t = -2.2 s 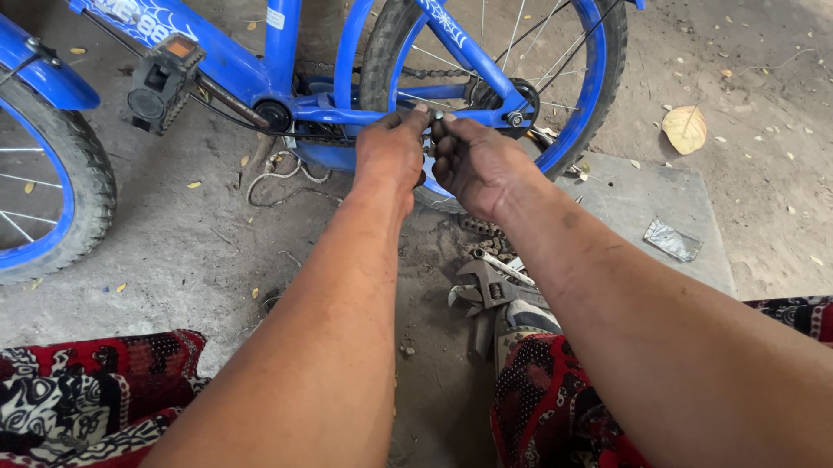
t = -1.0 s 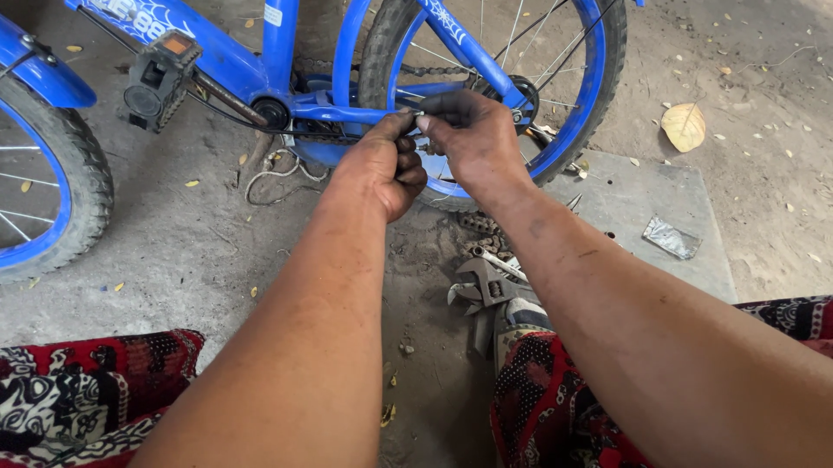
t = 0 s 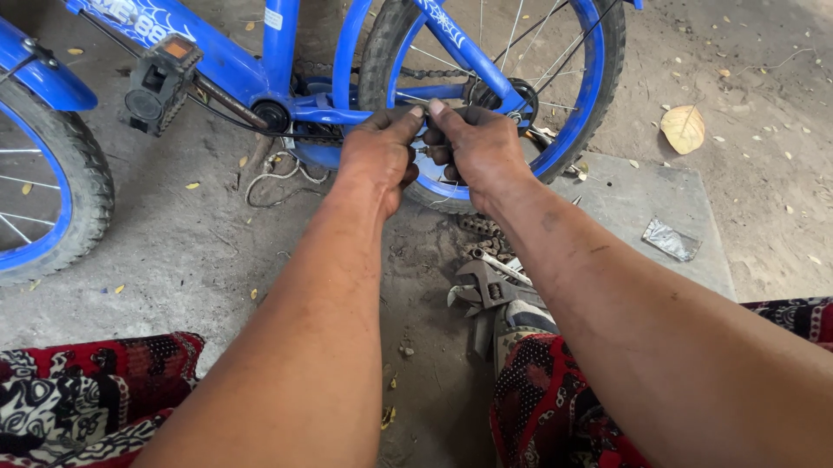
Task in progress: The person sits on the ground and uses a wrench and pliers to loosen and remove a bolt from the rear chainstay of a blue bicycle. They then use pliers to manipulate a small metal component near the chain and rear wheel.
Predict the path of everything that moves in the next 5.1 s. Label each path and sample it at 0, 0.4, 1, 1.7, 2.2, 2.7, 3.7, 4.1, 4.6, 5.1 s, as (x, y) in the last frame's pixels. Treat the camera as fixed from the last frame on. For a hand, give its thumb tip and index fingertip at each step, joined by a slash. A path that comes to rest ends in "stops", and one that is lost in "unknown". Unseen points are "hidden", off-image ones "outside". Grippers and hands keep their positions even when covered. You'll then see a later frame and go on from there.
right hand: (434, 102)/(431, 123) (454, 98)/(437, 138) (456, 103)/(441, 144) (447, 110)/(441, 136) (445, 107)/(441, 132) (424, 124)/(427, 131) (428, 123)/(429, 125) (431, 115)/(434, 120) (429, 118)/(429, 111) (428, 116)/(431, 112)

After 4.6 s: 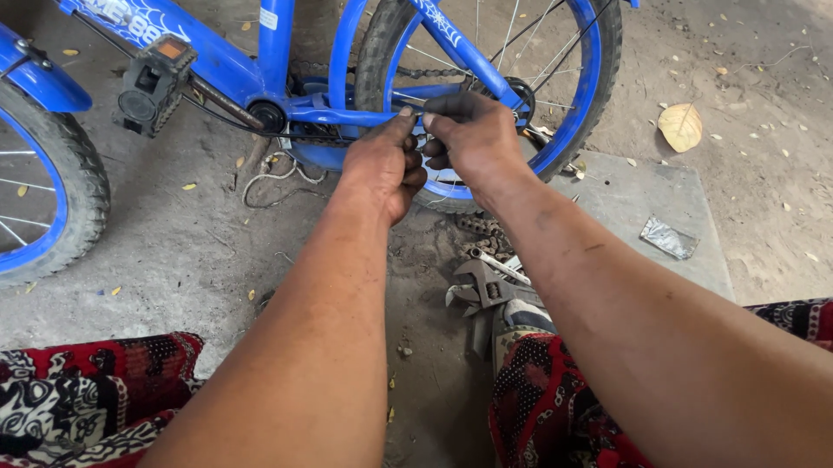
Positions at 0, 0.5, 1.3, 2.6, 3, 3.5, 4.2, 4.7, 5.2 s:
left hand: (409, 109)/(410, 126) (407, 106)/(409, 123) (414, 107)/(418, 115) (423, 111)/(428, 117) stops
right hand: (427, 118)/(427, 111) (426, 116)/(428, 113) (425, 116)/(424, 111) (435, 105)/(429, 130) (443, 102)/(433, 134) (456, 95)/(443, 137) (444, 103)/(437, 134) stops

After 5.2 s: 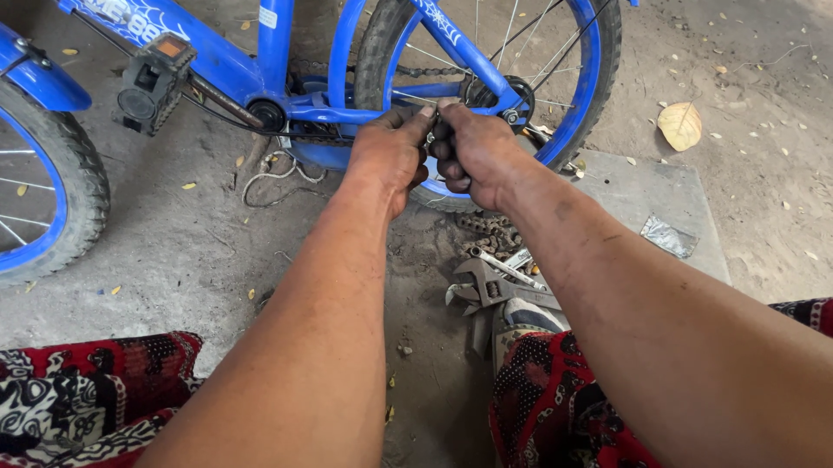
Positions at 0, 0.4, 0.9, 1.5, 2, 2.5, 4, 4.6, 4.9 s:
small metal bolt with nut: (436, 113) (438, 113) (443, 117) (438, 117) (439, 105) (452, 62) hidden (699, 212) (747, 189)
left hand: (430, 109)/(435, 118) (428, 102)/(435, 118) (438, 109)/(439, 115) (433, 116)/(431, 132) (430, 102)/(433, 120) (454, 63)/(438, 82) (514, 26)/(501, 42) (653, 203)/(657, 244) (719, 189)/(709, 236)
right hand: (444, 101)/(442, 132) (450, 102)/(454, 129) (449, 107)/(456, 131) (442, 106)/(440, 132) (450, 95)/(451, 124) (463, 53)/(463, 90) (524, 72)/(499, 92) (760, 221)/(699, 207) (788, 197)/(728, 184)

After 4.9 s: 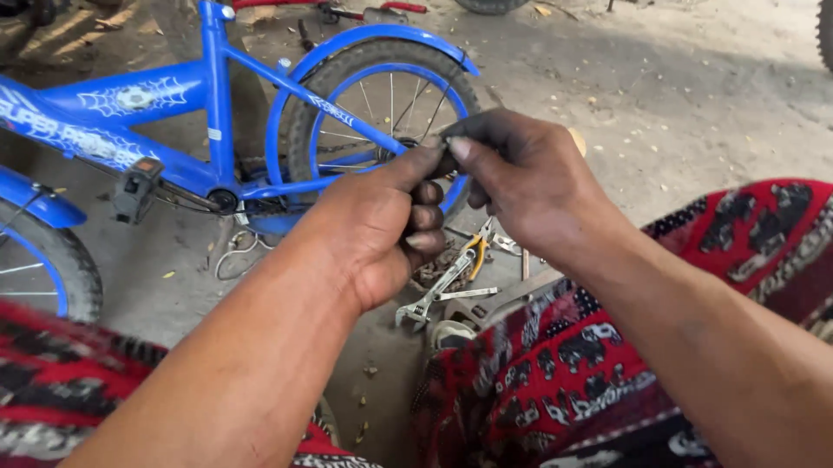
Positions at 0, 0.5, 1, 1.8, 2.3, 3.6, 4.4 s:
left hand: (432, 145)/(436, 170) (429, 148)/(435, 164) (435, 152)/(439, 165) (436, 150)/(442, 167) (436, 140)/(435, 153) stops
right hand: (455, 140)/(447, 143) (447, 153)/(438, 151) (451, 154)/(448, 149) (456, 145)/(452, 145) (455, 150)/(451, 125) (453, 150)/(464, 150) (461, 159)/(464, 143)

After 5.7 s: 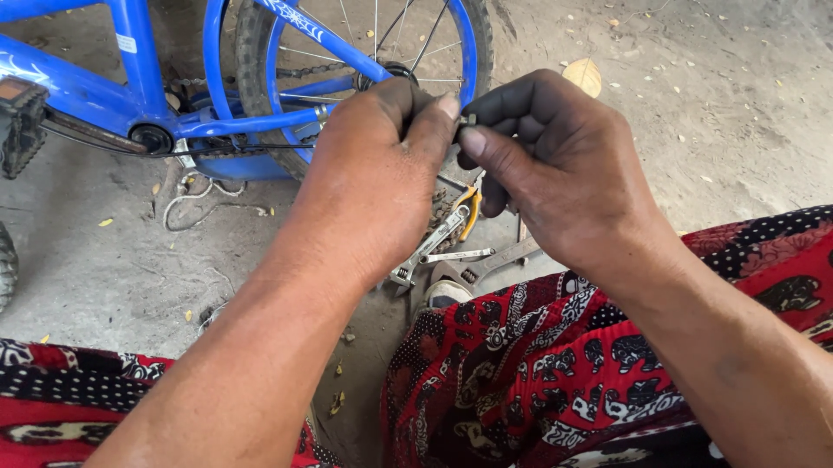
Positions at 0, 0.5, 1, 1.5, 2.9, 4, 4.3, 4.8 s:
small metal bolt with nut: (466, 120) (462, 116) (471, 127) (480, 127) (483, 266) (477, 232) (476, 218) hidden
left hand: (450, 103)/(433, 138) (444, 100)/(434, 131) (411, 111)/(448, 143) (434, 119)/(466, 115) (458, 250)/(467, 255) (476, 230)/(474, 236) (472, 212)/(473, 220) (465, 182)/(456, 188)
right hand: (473, 135)/(475, 121) (474, 133)/(476, 114) (479, 133)/(478, 127) (491, 123)/(489, 130) (486, 266)/(480, 273) (483, 230)/(479, 242) (480, 217)/(475, 231) (468, 187)/(464, 195)

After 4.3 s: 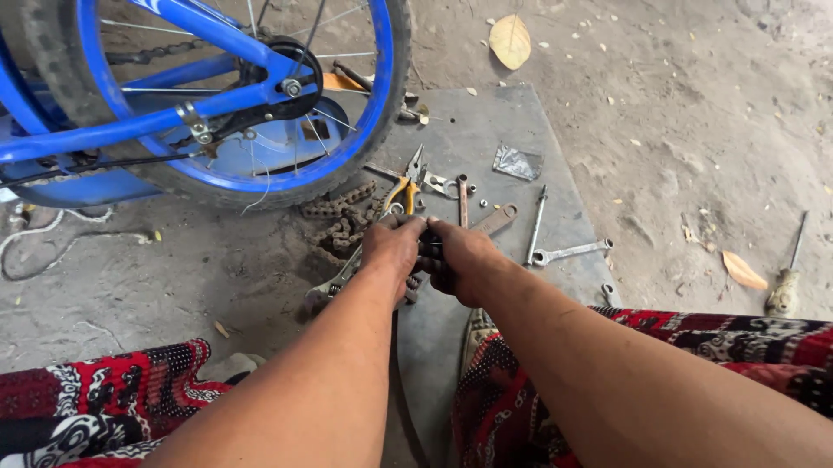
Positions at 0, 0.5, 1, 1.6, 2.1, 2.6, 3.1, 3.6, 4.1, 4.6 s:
steel locking pliers: (410, 110) (410, 110) (410, 110) (405, 127) (409, 119) (418, 143) (450, 242) (475, 243) stops
left hand: (424, 217)/(425, 223) (410, 179)/(400, 186) (421, 217)/(422, 224) (402, 174)/(402, 170) (401, 174)/(406, 175) (400, 159)/(411, 168) (455, 215)/(456, 243) (422, 240)/(427, 241) (441, 254)/(428, 230) (426, 204)/(430, 216)
right hand: (434, 220)/(431, 239) (415, 184)/(411, 194) (425, 180)/(428, 184) (396, 147)/(409, 133) (401, 140)/(414, 129) (416, 180)/(423, 169) (449, 274)/(469, 222) (456, 267)/(473, 277) (457, 257)/(463, 274) (453, 225)/(447, 251)

